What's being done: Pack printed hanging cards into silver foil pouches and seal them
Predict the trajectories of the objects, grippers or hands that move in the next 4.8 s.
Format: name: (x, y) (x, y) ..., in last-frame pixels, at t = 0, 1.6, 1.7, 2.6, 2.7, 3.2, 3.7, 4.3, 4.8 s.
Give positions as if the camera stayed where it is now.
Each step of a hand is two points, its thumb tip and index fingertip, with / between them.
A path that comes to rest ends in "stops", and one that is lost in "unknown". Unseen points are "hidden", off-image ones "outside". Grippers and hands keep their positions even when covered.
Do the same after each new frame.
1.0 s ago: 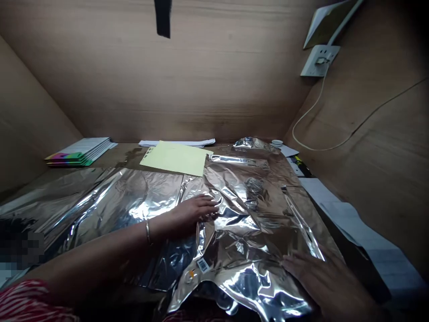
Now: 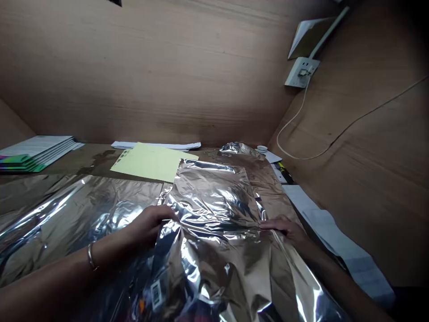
silver foil sheet: (225, 237) (219, 200) (214, 199) (220, 198) (217, 198) (219, 243) (224, 242) (224, 224) (224, 222)
left hand: (175, 222)/(178, 226) (220, 221)/(225, 205) (218, 221)/(223, 205) (183, 221)/(183, 221) (184, 227)/(187, 228) (210, 252)/(219, 225) (166, 254)/(190, 233) (180, 237)/(181, 246) (190, 230)/(202, 206)
right hand: (268, 229)/(260, 225) (257, 205)/(260, 200) (246, 214)/(248, 197) (256, 226)/(262, 210) (252, 229)/(254, 208) (261, 271)/(245, 256) (261, 269)/(247, 261) (266, 256)/(265, 258) (260, 248)/(265, 262)

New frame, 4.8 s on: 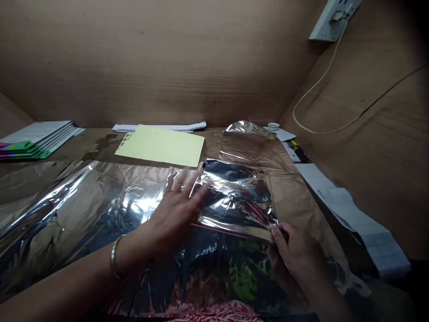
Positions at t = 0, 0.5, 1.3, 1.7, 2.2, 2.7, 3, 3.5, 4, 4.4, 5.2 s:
silver foil sheet: (236, 201) (237, 198) (232, 179) (234, 178) (234, 177) (230, 178) (223, 177) (225, 177) (242, 184) (221, 221) (226, 222)
left hand: (202, 209)/(213, 185) (223, 235)/(235, 208) (201, 173)/(197, 177) (212, 174)/(217, 159) (239, 188)/(240, 172) (215, 180)/(215, 167) (188, 172)/(185, 167) (206, 174)/(200, 178) (235, 235)/(236, 228) (196, 279)/(215, 224) (205, 236)/(209, 240)
right hand: (273, 225)/(277, 238) (263, 243)/(259, 208) (266, 182)/(261, 188) (264, 181)/(262, 185) (247, 183)/(247, 169) (239, 184)/(245, 168) (241, 185)/(246, 169) (241, 184)/(247, 169) (255, 195)/(236, 196) (231, 218)/(233, 213) (256, 268)/(237, 239)

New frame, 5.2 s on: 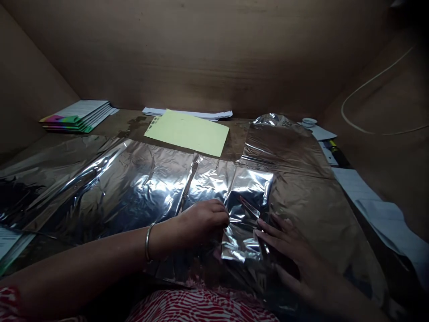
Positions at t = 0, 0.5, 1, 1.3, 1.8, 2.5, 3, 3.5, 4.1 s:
silver foil sheet: (247, 215) (256, 200) (252, 228) (253, 206) (257, 200) (256, 198) (257, 196) (276, 215) (248, 270)
left hand: (224, 224)/(228, 228) (231, 206)/(231, 208) (234, 244)/(252, 235) (234, 226)/(241, 222) (235, 207)/(232, 209) (240, 201)/(241, 183) (235, 220)/(251, 189) (260, 199)/(258, 199) (231, 201)/(227, 219)
right hand: (273, 265)/(255, 233) (265, 221)/(261, 218) (261, 238)/(251, 223) (263, 234)/(255, 223) (266, 219)/(264, 221) (271, 215)/(273, 212) (257, 223)/(262, 196) (296, 218)/(287, 206) (274, 228)/(267, 225)

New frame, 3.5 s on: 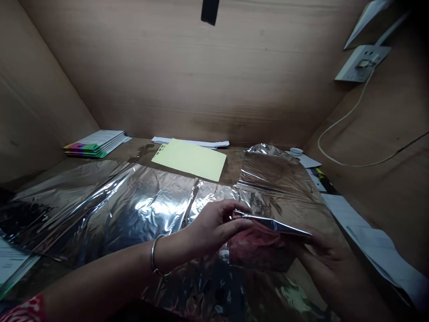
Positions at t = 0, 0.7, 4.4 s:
silver foil sheet: (267, 238) (244, 294) hidden
white printed card sleeve with rainbow stripe: outside outside (183, 221)
left hand: (251, 222)/(251, 222) (227, 223)/(224, 242) (154, 251)/(162, 225)
right hand: (286, 241)/(278, 230) (267, 251)/(262, 249) unknown

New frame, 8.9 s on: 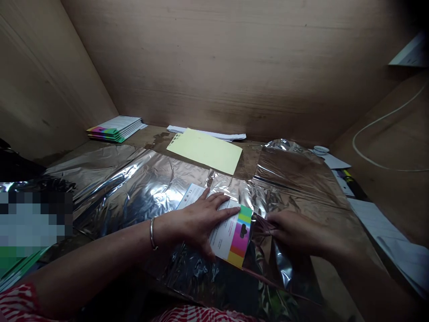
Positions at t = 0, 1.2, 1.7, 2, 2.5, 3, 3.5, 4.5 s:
white printed card sleeve with rainbow stripe: (216, 224) (220, 228) (228, 231) (230, 233) (236, 238) (244, 221) (246, 223) (244, 212)
left hand: (215, 264)/(241, 209) (222, 269)/(242, 207) (234, 276)/(253, 214) (237, 272)/(261, 216) (237, 276)/(268, 224) (247, 239)/(247, 215) (258, 240)/(249, 220) (246, 229)/(243, 229)

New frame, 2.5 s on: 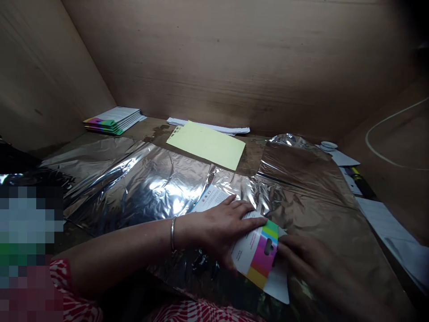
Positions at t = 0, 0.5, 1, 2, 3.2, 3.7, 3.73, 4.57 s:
white printed card sleeve with rainbow stripe: (236, 235) (245, 218) (247, 220) (245, 209) stops
left hand: (237, 274)/(270, 222) (248, 236)/(248, 212) (259, 238)/(250, 217) (247, 226)/(244, 226) (237, 232)/(245, 225) (234, 227)/(241, 226) (234, 226)/(241, 226) (237, 228)/(242, 217)
right hand: (272, 237)/(269, 239) (260, 249)/(263, 226) (284, 265)/(261, 239) (264, 234)/(264, 227) (252, 234)/(253, 230) (261, 246)/(250, 234) (261, 247)/(250, 235) (260, 228)/(257, 221)

